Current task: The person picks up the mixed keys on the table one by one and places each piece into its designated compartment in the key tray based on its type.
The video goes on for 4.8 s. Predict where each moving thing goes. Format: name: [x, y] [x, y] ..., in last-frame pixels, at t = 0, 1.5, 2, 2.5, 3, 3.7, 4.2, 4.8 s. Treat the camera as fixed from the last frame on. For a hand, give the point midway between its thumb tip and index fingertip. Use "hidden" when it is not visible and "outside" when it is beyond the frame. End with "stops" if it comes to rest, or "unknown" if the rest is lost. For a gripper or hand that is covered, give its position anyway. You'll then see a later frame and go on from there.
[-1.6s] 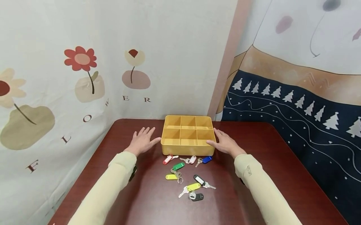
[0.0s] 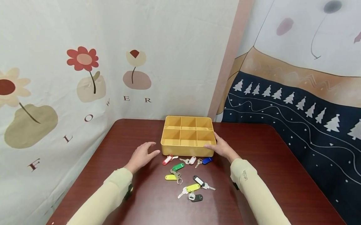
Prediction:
key with red tag: [169, 160] [169, 159] [173, 162] [173, 163] [168, 165] [164, 158] [164, 148] [166, 131]
left hand: [152, 148] [163, 162] [166, 162] [168, 162] [164, 162] [158, 155] [157, 143] [159, 125]

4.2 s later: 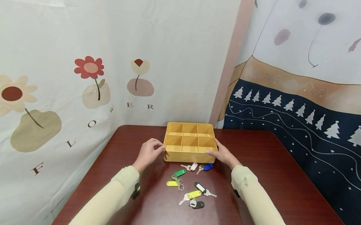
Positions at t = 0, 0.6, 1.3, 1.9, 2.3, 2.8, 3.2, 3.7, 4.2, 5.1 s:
key with red tag: [166, 153] [168, 136] [176, 124] [176, 126] [176, 134] stops
left hand: [159, 148] [161, 130] [170, 117] [171, 118] [170, 118] [167, 118] [165, 119] [158, 125] [155, 138] [168, 166]

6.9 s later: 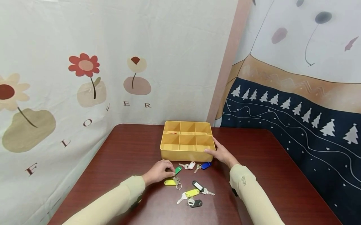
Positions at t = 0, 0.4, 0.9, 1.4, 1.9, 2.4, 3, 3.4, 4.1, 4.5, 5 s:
key with green tag: [177, 171] [176, 169] [174, 167] [174, 160] [176, 152] [178, 144] [180, 136] [181, 132] [184, 126] stops
left hand: [170, 175] [170, 171] [169, 162] [169, 155] [171, 146] [173, 138] [176, 130] [177, 126] [180, 120] stops

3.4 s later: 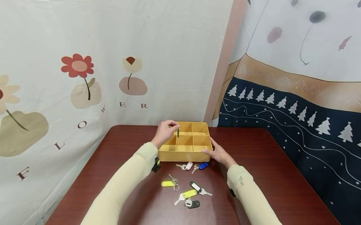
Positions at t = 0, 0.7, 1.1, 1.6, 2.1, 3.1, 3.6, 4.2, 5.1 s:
key with green tag: [178, 133] [180, 126] [181, 126] [182, 129] hidden hidden hidden hidden hidden
left hand: [174, 126] [177, 120] [178, 120] [179, 119] [176, 118] [173, 121] [167, 133] [172, 169] [172, 186]

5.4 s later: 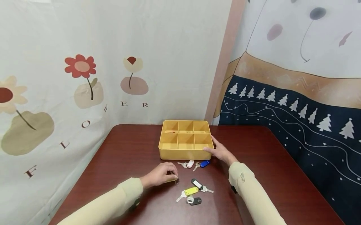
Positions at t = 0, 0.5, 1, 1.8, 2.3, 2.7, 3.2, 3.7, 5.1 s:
brass key with yellow tag and ring: [174, 179] [170, 157] [169, 138] [167, 147] stops
left hand: [172, 178] [167, 153] [163, 133] [161, 128] [162, 129] [164, 130] [167, 137] [173, 157] [182, 195]

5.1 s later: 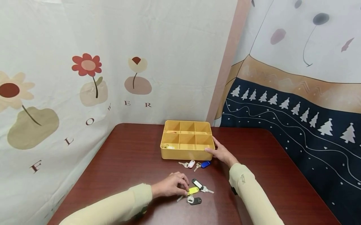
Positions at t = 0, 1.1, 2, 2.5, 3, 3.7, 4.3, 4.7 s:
silver key with yellow tag: [190, 192] [184, 172] [173, 137] [172, 135] [172, 144] stops
left hand: [183, 194] [180, 167] [168, 132] [167, 129] [167, 129] [164, 130] [169, 137] [175, 148]

